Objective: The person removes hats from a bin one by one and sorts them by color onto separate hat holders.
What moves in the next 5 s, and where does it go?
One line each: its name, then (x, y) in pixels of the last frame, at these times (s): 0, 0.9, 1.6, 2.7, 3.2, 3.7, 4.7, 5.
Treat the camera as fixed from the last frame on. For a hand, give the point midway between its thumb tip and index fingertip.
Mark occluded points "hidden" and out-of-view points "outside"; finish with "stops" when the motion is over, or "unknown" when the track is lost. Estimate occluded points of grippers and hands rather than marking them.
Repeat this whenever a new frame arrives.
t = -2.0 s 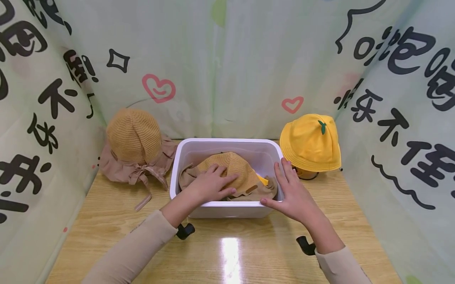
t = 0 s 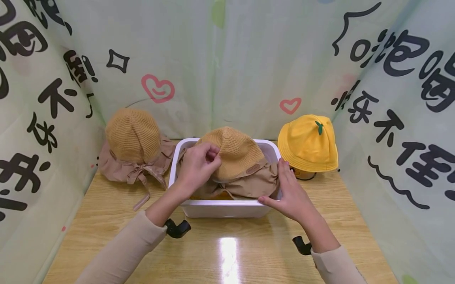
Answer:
tan woven sun hat with fabric brim: (230, 161) (209, 139) (184, 121) (149, 106) (141, 99) (128, 90) (124, 115) (121, 117)
left hand: (224, 155) (192, 127) (160, 109) (122, 97) (112, 89) (97, 80) (101, 99) (98, 104)

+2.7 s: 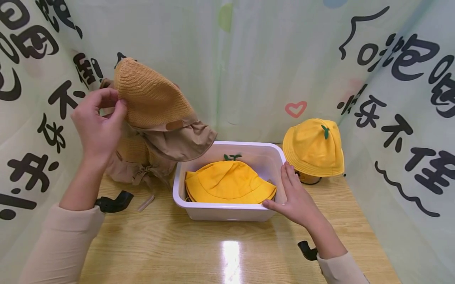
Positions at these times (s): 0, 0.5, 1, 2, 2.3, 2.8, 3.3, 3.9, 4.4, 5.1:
tan woven sun hat with fabric brim: (156, 108) (149, 101) (137, 92) (132, 117) (129, 119) (129, 121) (127, 123) (126, 122) (129, 135) (135, 139)
left hand: (131, 99) (121, 91) (107, 83) (110, 101) (107, 105) (106, 110) (104, 110) (105, 108) (115, 111) (124, 113)

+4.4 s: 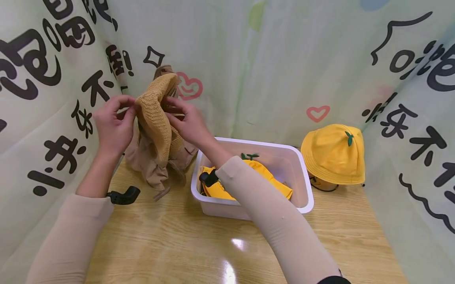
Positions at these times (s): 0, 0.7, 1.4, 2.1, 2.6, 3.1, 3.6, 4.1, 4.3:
left hand: (145, 104) (153, 106) (138, 102) (130, 98) (133, 102) (137, 105) (139, 102) stops
right hand: (171, 107) (174, 115) (176, 106) (189, 106) (192, 112) (192, 117) stops

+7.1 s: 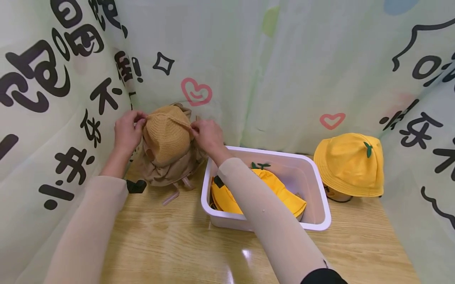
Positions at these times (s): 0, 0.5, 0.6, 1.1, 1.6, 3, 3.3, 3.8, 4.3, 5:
left hand: (153, 118) (173, 125) (175, 126) (178, 121) (180, 123) (178, 137) (179, 137) (194, 145) (220, 174) (235, 195)
right hand: (197, 129) (184, 128) (180, 132) (179, 131) (180, 131) (181, 136) (185, 138) (215, 142) (248, 155) (271, 170)

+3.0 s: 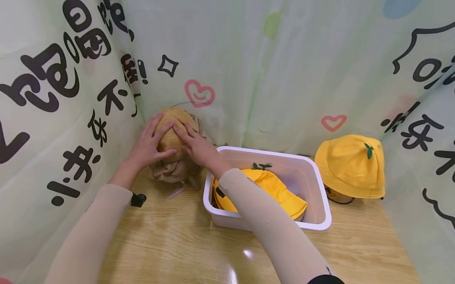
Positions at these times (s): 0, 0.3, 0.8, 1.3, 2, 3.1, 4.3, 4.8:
yellow bucket hat with green sprout: (270, 189) (270, 189) (270, 189) (270, 189) (270, 189) (270, 189) (261, 194) (266, 192)
left hand: (181, 138) (182, 137) (197, 145) (222, 174) (237, 194) stops
right hand: (185, 136) (188, 138) (218, 143) (250, 155) (272, 171) (275, 176) (275, 174) (280, 172)

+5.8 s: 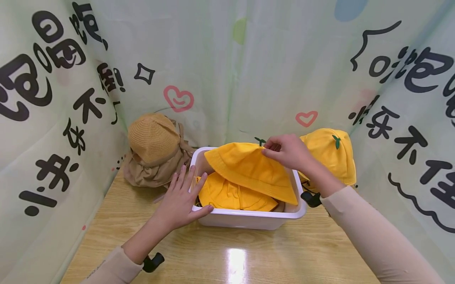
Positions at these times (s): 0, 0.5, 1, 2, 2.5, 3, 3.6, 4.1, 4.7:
yellow bucket hat with green sprout: (254, 170) (260, 157) (270, 147) (299, 138) (316, 133) (331, 133) (345, 132) (359, 134) (374, 134)
right hand: (268, 152) (276, 140) (288, 128) (326, 117) (349, 112) (366, 111) (383, 107) (398, 109) (418, 109)

